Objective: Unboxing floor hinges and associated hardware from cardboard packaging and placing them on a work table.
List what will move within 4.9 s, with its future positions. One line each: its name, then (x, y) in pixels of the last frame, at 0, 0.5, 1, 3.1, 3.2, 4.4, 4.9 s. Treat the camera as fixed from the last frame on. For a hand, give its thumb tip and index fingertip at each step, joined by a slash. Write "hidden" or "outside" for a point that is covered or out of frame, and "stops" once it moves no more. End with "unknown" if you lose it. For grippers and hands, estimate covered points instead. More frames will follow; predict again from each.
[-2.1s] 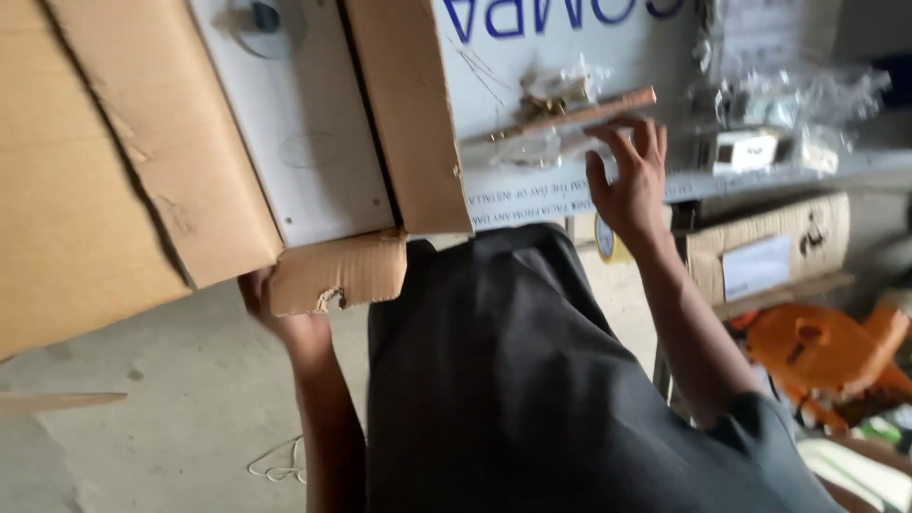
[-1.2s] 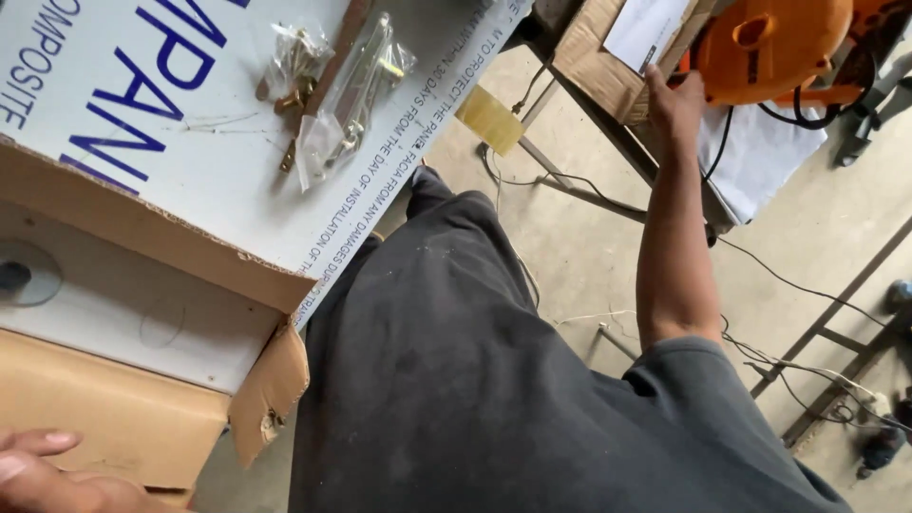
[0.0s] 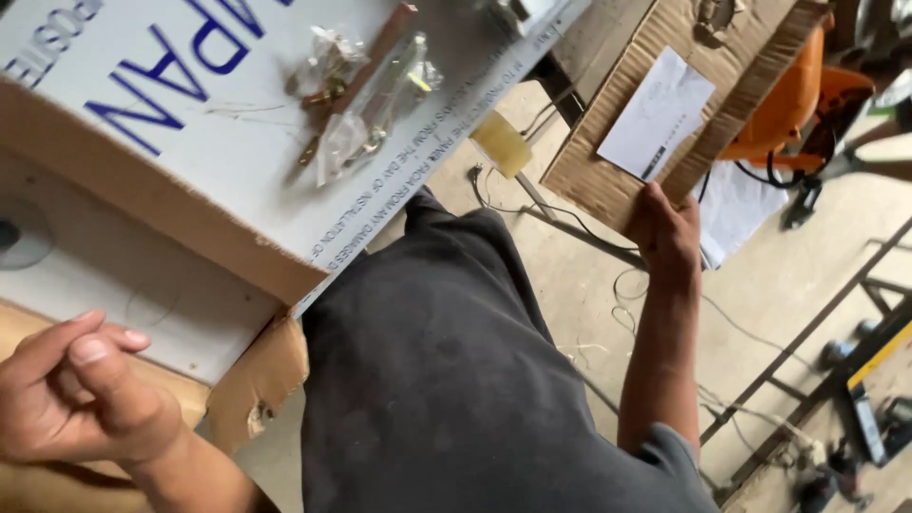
cardboard insert with hole: (684, 93) (77, 221) (35, 318) (67, 268) (63, 262) (111, 242) (105, 237)
white paper leaflets: (656, 114) (131, 231) (94, 308) (154, 286) (144, 286) outside outside
left hand: (73, 331)/(85, 314) outside (24, 353)/outside outside outside outside outside
right hand: (646, 183)/(648, 189) (243, 269)/(256, 257) (195, 295)/(203, 261) (158, 242)/(139, 244) (155, 239)/(128, 242) outside outside

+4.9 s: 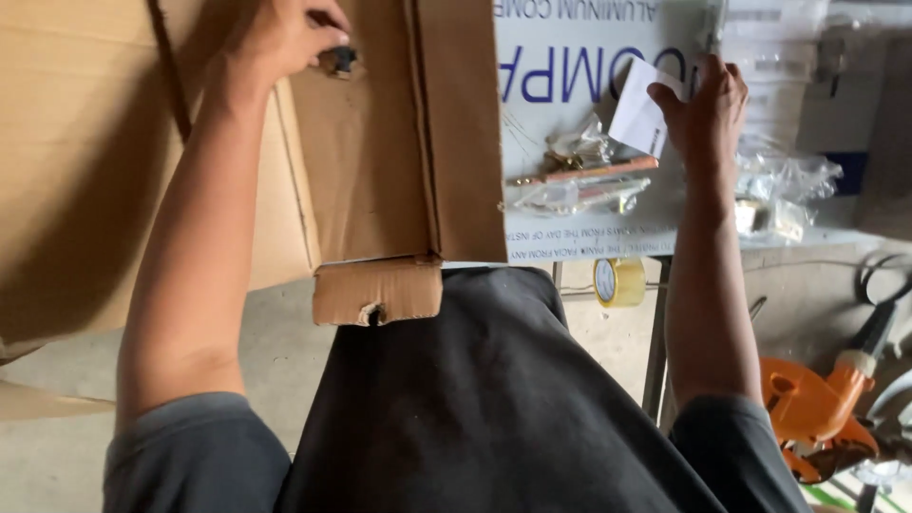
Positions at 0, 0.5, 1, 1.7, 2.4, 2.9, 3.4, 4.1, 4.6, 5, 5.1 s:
floor hinge cardboard box: (359, 128) (359, 128) (359, 128) (359, 128) (359, 128) (365, 139) (362, 148) (365, 147) (351, 146) (355, 142) (358, 127)
cardboard insert with hole: (359, 121) (330, 131) (330, 131) (330, 131) (330, 131) (355, 137) (354, 143) (359, 146) (350, 145) (354, 140) (359, 127)
left hand: (340, 35)/(340, 31) (350, 141)/(348, 116) (312, 225)/(302, 155) (294, 239)/(290, 176) (319, 167)/(288, 87) (297, 49)/outside (290, 63)/outside (292, 47)/(269, 9) (287, 45)/outside (293, 34)/outside (307, 62)/outside
right hand: (649, 93)/(696, 64) (358, 138)/(348, 112) (402, 238)/(403, 242) (390, 163)/(434, 152) unknown

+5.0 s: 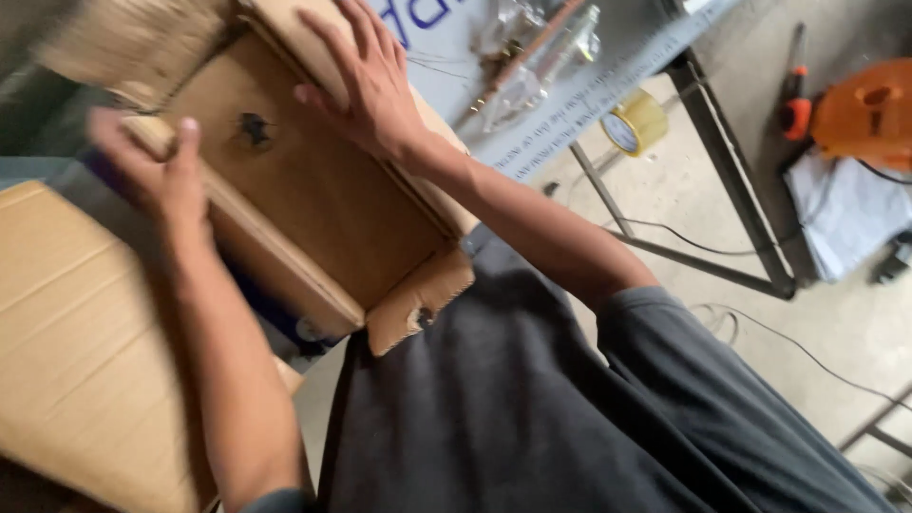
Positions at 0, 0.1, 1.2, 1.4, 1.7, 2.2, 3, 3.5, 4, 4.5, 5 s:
cardboard insert with hole: (304, 178) (296, 165) (323, 168) stops
long plastic bag of hinge hardware: (544, 68) (544, 68) (544, 68) (554, 47) (512, 68) (324, 222) (329, 220) (335, 241) stops
long copper-coloured metal plate: (530, 47) (530, 47) (535, 28) (557, 5) (550, 27) (550, 27) (550, 27) (529, 62) (542, 84) (335, 204) (332, 215)
left hand: (186, 129)/(105, 106) (212, 144)/(93, 111) (503, 80)/(496, 64) (507, 45)/(502, 38) (511, 142)/(435, 80) (267, 187)/(181, 183) (331, 240)/(321, 214) (368, 298)/(350, 288) (391, 260)/(393, 260) (314, 280)/(274, 201) (300, 261)/(322, 187)
right hand: (314, 98)/(319, 20) (386, 78)/(384, 29) (576, 45)/(571, 23) (580, 36)/(560, 30) (569, 61)/(583, 48) (343, 239)/(315, 206) (364, 282)/(349, 256) (554, 56)/(564, 15) (584, 66)/(588, 64) (372, 232)/(369, 225) (375, 239)/(380, 238)

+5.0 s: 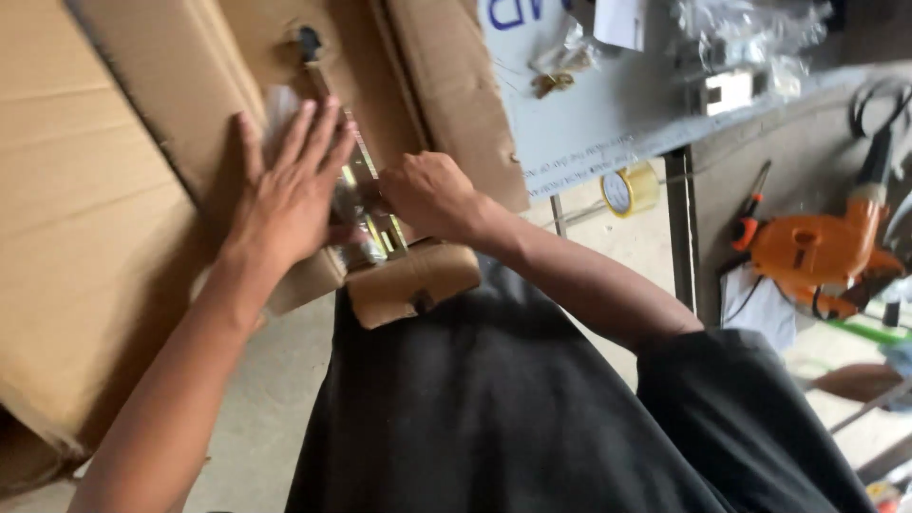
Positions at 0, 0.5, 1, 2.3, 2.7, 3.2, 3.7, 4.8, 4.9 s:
small plastic bag of screws: (567, 53) (563, 63) (553, 92) (416, 229) stops
small brass fitting: (551, 84) (551, 84) hidden (545, 68) (453, 167) (226, 27) (243, 71) stops
pair of small wrenches: hidden hidden hidden (559, 56) (559, 56) (559, 56) (559, 56) (557, 82) (547, 93)
left hand: (303, 190)/(360, 124) (382, 236)/(363, 118) (369, 228)/(354, 112) (422, 197)/(425, 164) (465, 159)/(461, 138) (245, 57)/(244, 66) (269, 76)/(258, 33) (315, 177)/(300, 157) (322, 187)/(308, 170)
right hand: (384, 198)/(386, 200) (578, 62)/(572, 40) (567, 86)/(555, 61) (553, 80)/(553, 70) (471, 154)/(472, 153) outside (565, 17)/outside (550, 97)/(565, 88) (553, 103)/(567, 90)

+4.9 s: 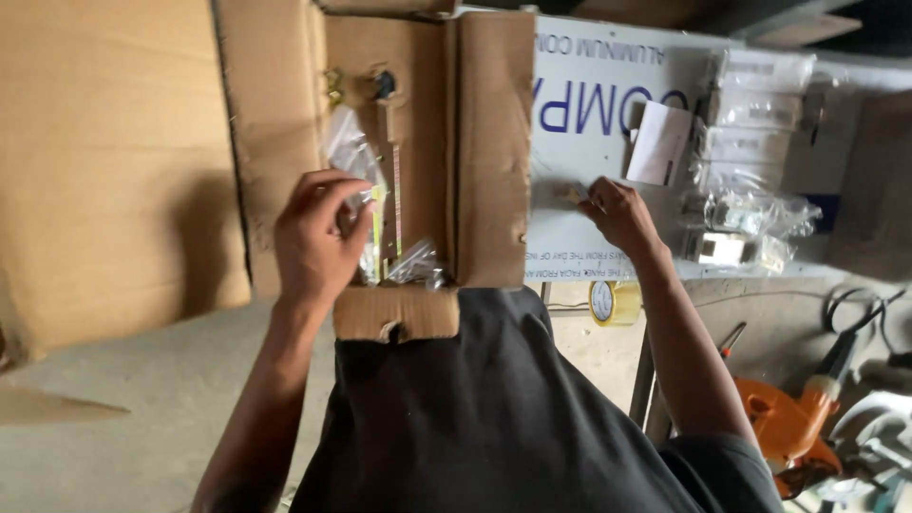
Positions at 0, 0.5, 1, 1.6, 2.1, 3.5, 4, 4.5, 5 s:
floor hinge cardboard box: (390, 150) (390, 150) (390, 150) (372, 160) (393, 167) (398, 165) (400, 168) (396, 160) (395, 173)
pair of small wrenches: (577, 195) (426, 179) hidden hidden hidden hidden hidden hidden hidden
left hand: (369, 203)/(365, 185) (381, 210)/(380, 198) (424, 210)/(429, 201) (284, 236)/(231, 192) (396, 241)/(374, 193) (413, 226)/(401, 164) (415, 230)/(409, 169) (405, 225)/(402, 168) (415, 240)/(403, 166)
right hand: (579, 205)/(595, 200) (422, 207)/(438, 192) (529, 211)/(541, 191) (426, 285)/(435, 208) (432, 287)/(420, 219) (408, 245)/(416, 180) (471, 276)/(437, 248) (386, 195)/(388, 142) (440, 309)/(432, 287)

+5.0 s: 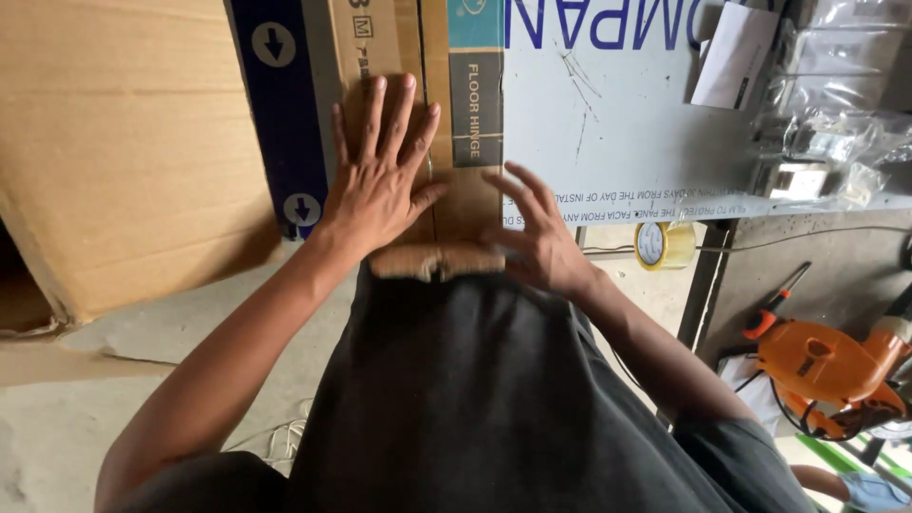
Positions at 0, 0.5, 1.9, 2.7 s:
floor hinge cardboard box: (425, 114) (429, 102) (419, 95) (425, 135)
left hand: (452, 190)/(435, 105) (411, 186)/(444, 130) (434, 187)/(333, 117) (396, 302)/(387, 195)
right hand: (483, 264)/(473, 241) (480, 202)/(516, 148) unknown

